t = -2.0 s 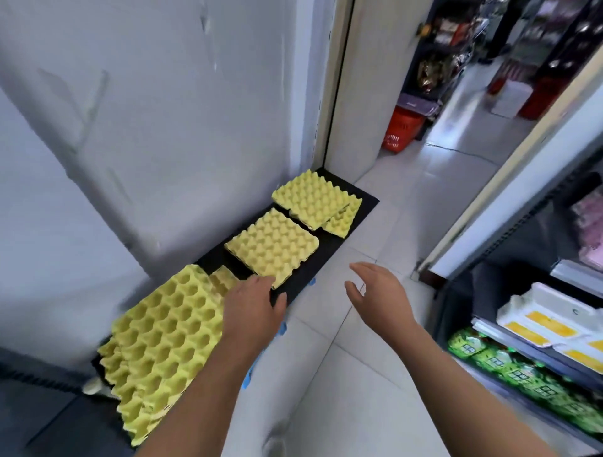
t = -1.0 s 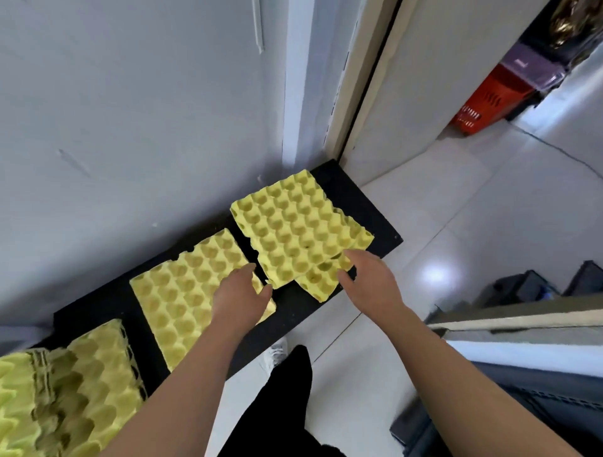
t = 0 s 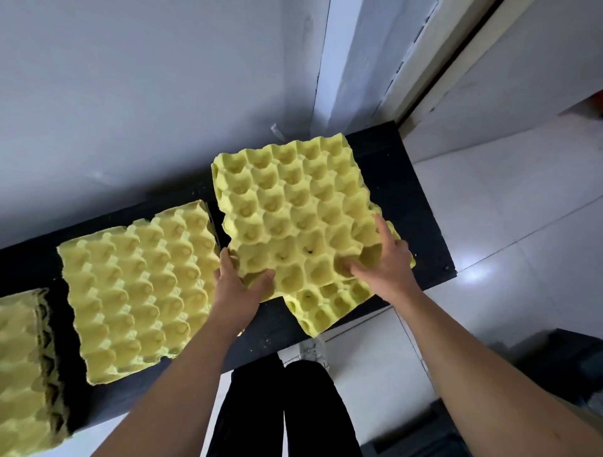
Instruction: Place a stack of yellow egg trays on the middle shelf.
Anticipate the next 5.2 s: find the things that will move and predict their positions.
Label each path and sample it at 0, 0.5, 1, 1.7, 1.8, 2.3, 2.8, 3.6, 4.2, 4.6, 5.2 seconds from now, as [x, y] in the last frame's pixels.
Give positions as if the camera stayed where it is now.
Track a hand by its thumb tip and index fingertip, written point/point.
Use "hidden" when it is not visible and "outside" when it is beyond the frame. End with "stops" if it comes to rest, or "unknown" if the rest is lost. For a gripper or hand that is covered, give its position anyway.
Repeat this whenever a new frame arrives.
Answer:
stack of yellow egg trays: [295, 215] [207, 208] outside hidden hidden hidden hidden hidden hidden hidden hidden
left hand: [273, 271]/[234, 246] [127, 323]/[85, 295] unknown
right hand: [344, 263]/[378, 211] [285, 263]/[333, 166] unknown

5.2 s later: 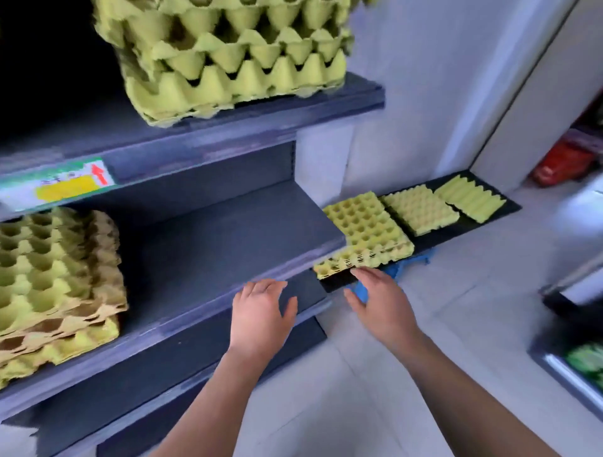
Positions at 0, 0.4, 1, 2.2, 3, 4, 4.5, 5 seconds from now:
stack of yellow egg trays: [469, 198] [469, 198] [469, 198] [475, 187] [471, 185] [462, 146] [440, 183] [330, 249]
left hand: [291, 299]/[283, 285] [417, 252]/[409, 243] [497, 183]/[487, 178] [465, 186]/[451, 180] [462, 187]/[443, 175] [491, 159]/[446, 168] [493, 207]/[449, 216] [369, 302]/[324, 338]
right hand: [348, 291]/[354, 274] [468, 254]/[472, 242] [540, 193]/[545, 187] [486, 195]/[494, 194] [480, 196]/[493, 188] [493, 160]/[473, 143] [465, 199]/[430, 173] [373, 250]/[333, 217]

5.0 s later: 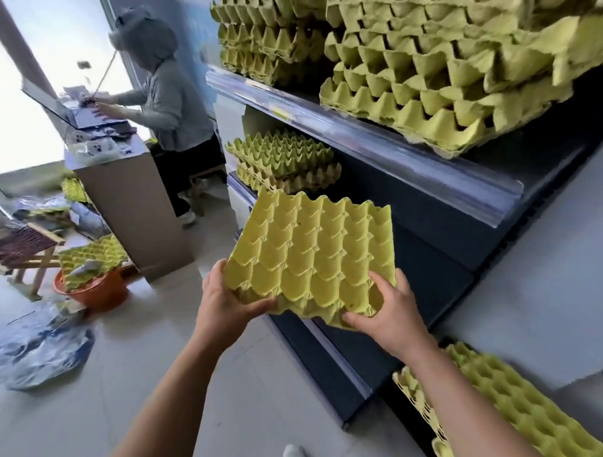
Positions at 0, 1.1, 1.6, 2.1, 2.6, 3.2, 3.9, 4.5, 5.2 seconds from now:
stack of yellow egg trays: [313, 254] [272, 157] [286, 155] [288, 159] [289, 151] stops
stack of yellow egg trays: [514, 400] [514, 400] [514, 400] [514, 400] [514, 400] [514, 400] [514, 400] [516, 423] [541, 421]
left hand: [276, 302]/[237, 258] [230, 158]/[219, 135] [247, 147]/[237, 127] [247, 146]/[236, 129] [250, 181]/[260, 173] [333, 334]/[350, 327] [461, 420]/[463, 401] [455, 419]/[439, 380] [488, 409]/[463, 374]
right hand: [341, 312]/[369, 267] [260, 171]/[289, 157] [274, 159]/[300, 149] [272, 158]/[298, 152] [266, 194]/[281, 192] [343, 406]/[365, 410] outside outside outside

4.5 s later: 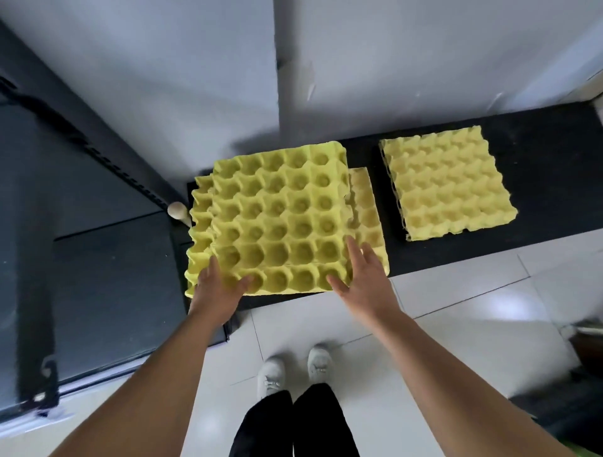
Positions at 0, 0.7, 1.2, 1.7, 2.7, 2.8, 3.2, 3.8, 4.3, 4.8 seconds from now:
stack of yellow egg trays: [280, 217] [287, 205] [325, 188] [159, 229] outside outside outside outside outside outside
left hand: [252, 274]/[212, 254] [249, 252]/[206, 238] [274, 300]/[177, 242] unknown
right hand: [327, 271]/[351, 232] [335, 250]/[366, 214] [437, 295]/[482, 224] unknown

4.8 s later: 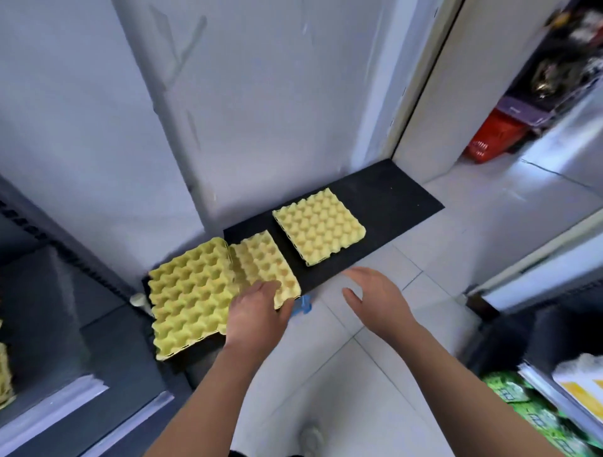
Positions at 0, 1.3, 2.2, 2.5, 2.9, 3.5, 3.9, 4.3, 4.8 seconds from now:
stack of pale yellow egg trays: [318, 225] [316, 223] [313, 191] [295, 173] [251, 209] outside outside outside outside
left hand: [289, 295]/[278, 280] [321, 244]/[294, 239] [316, 215]/[287, 204] [306, 205]/[267, 193] [282, 256]/[222, 259] outside outside outside outside
right hand: [344, 284]/[344, 266] [347, 230]/[348, 214] [346, 196]/[350, 189] [338, 184]/[340, 168] [320, 210]/[303, 181] [92, 387]/[90, 306] outside outside outside

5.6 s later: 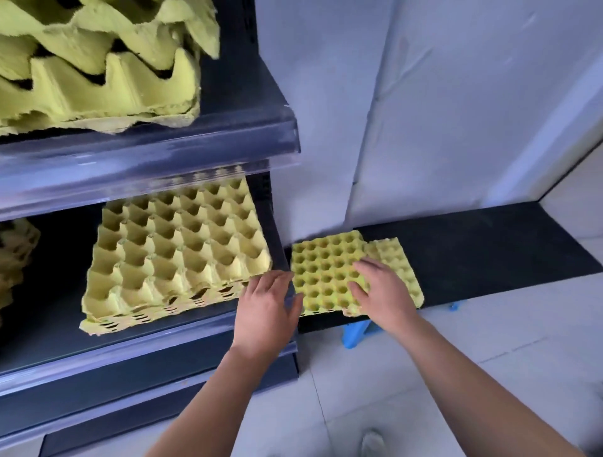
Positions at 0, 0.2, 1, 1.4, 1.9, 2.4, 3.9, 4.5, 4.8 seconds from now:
stack of yellow egg trays: [327, 271] [327, 271] [339, 262] [335, 268] [345, 266] [348, 264] [190, 244] [140, 239] [142, 241]
left hand: [296, 300]/[289, 280] [347, 297]/[338, 279] [328, 297]/[308, 291] [318, 297]/[300, 294] [341, 306]/[320, 299] [338, 292]/[323, 299] [166, 314]/[103, 295] [112, 297]/[72, 279] [111, 300]/[51, 287]
right hand: [351, 282]/[353, 265] [393, 281]/[392, 267] [367, 286]/[369, 267] [359, 285]/[358, 271] [374, 281]/[376, 266] [380, 281]/[384, 259] [254, 284]/[281, 206] [183, 270]/[226, 217] [187, 269]/[227, 217]

